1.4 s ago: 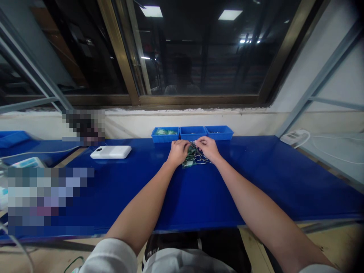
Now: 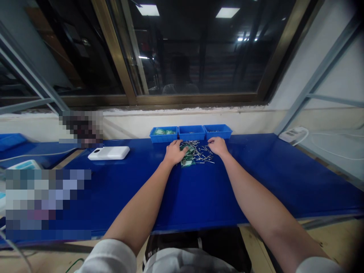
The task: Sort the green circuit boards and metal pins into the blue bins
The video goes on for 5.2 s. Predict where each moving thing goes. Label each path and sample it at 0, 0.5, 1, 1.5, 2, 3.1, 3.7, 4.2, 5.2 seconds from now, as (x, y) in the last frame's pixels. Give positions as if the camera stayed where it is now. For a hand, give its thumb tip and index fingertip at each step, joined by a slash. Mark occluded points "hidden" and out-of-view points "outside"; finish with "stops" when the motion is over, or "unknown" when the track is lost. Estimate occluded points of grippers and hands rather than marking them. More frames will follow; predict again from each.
metal pin: hidden hidden (201, 145) (192, 145) (194, 143) hidden hidden hidden hidden
left hand: (187, 147)/(183, 141) (186, 146)/(184, 142) (187, 147)/(187, 142) (193, 149)/(194, 148) (193, 147)/(192, 145) (192, 150)/(188, 145) (193, 149)/(194, 145) (192, 147)/(193, 146) (191, 151)/(189, 144)
right hand: (211, 144)/(207, 142) (209, 146)/(207, 147) (201, 145)/(201, 144) (192, 144)/(194, 146) (197, 141)/(196, 144) (202, 149)/(202, 149) (197, 145)/(197, 147) (194, 144)/(195, 146) (199, 149)/(200, 146)

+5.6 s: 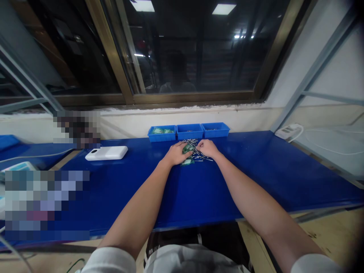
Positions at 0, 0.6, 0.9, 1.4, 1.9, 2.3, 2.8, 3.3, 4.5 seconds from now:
metal pin: (196, 147) (192, 142) (191, 141) (191, 141) (210, 133) hidden hidden hidden hidden
left hand: (192, 152)/(189, 144) (190, 147)/(190, 140) (189, 145)/(191, 144) (188, 145)/(190, 143) (181, 143)/(183, 139) (181, 144)/(183, 141) (190, 150)/(187, 144) (190, 149)/(187, 143) (183, 144)/(184, 139)
right hand: (197, 148)/(197, 148) (194, 143)/(193, 143) (193, 142)/(193, 142) (195, 141)/(193, 142) (212, 129)/(209, 134) (211, 131)/(210, 129) (196, 148)/(196, 149) (196, 144)/(195, 145) (199, 136)/(198, 137)

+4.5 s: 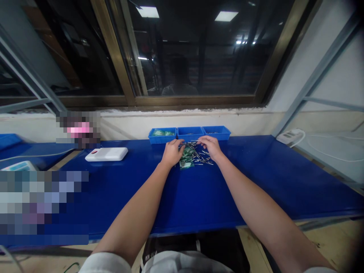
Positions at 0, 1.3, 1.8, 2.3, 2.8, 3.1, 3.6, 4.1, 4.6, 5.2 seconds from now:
metal pin: hidden hidden (200, 149) (193, 144) (191, 143) (200, 138) hidden hidden hidden hidden
left hand: (184, 146)/(185, 141) (183, 147)/(183, 143) (184, 147)/(184, 143) (189, 149)/(190, 148) (188, 147)/(189, 147) (184, 145)/(184, 140) (182, 147)/(183, 144) (188, 149)/(185, 143) stops

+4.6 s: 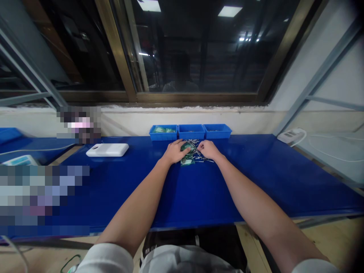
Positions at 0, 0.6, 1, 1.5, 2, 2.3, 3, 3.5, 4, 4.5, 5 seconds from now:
left hand: (190, 148)/(187, 142) (190, 147)/(188, 142) (192, 148)/(193, 146) (189, 143)/(190, 145) (188, 142)/(187, 139) (184, 143)/(184, 139) (192, 151)/(189, 144) (194, 152)/(190, 142) (192, 146)/(192, 145) (189, 144)/(189, 146) (186, 143)/(187, 139)
right hand: (199, 149)/(198, 150) (198, 143)/(199, 146) (190, 145)/(195, 144) (195, 139)/(194, 142) (198, 136)/(196, 138) (196, 131)/(196, 125) (194, 148)/(196, 148) (197, 142)/(197, 145) (195, 138)/(197, 141) (194, 143)/(195, 143) (205, 136)/(203, 137)

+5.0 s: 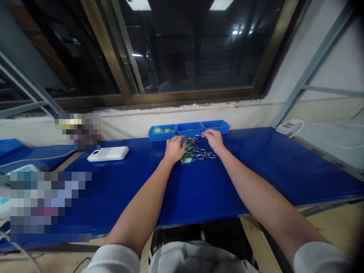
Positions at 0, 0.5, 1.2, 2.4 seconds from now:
metal pin: (201, 136) (209, 127) hidden hidden
left hand: (185, 142)/(185, 138) (184, 143)/(185, 139) (191, 148)/(188, 142) (189, 144)/(189, 145)
right hand: (203, 133)/(202, 135) (211, 131)/(210, 126) (195, 146)/(196, 145) (193, 144)/(191, 144)

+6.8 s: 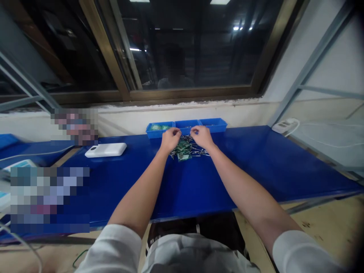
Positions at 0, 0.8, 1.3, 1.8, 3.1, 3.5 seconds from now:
left hand: (181, 133)/(182, 132) (188, 143)/(187, 137) (189, 141)/(191, 139) (187, 139)/(188, 139) (182, 142)/(176, 139) (189, 144)/(185, 140)
right hand: (192, 132)/(191, 132) (191, 140)/(190, 141) (189, 138)/(190, 140) (192, 134)/(191, 138) (194, 142)/(193, 138) (195, 142)/(194, 142)

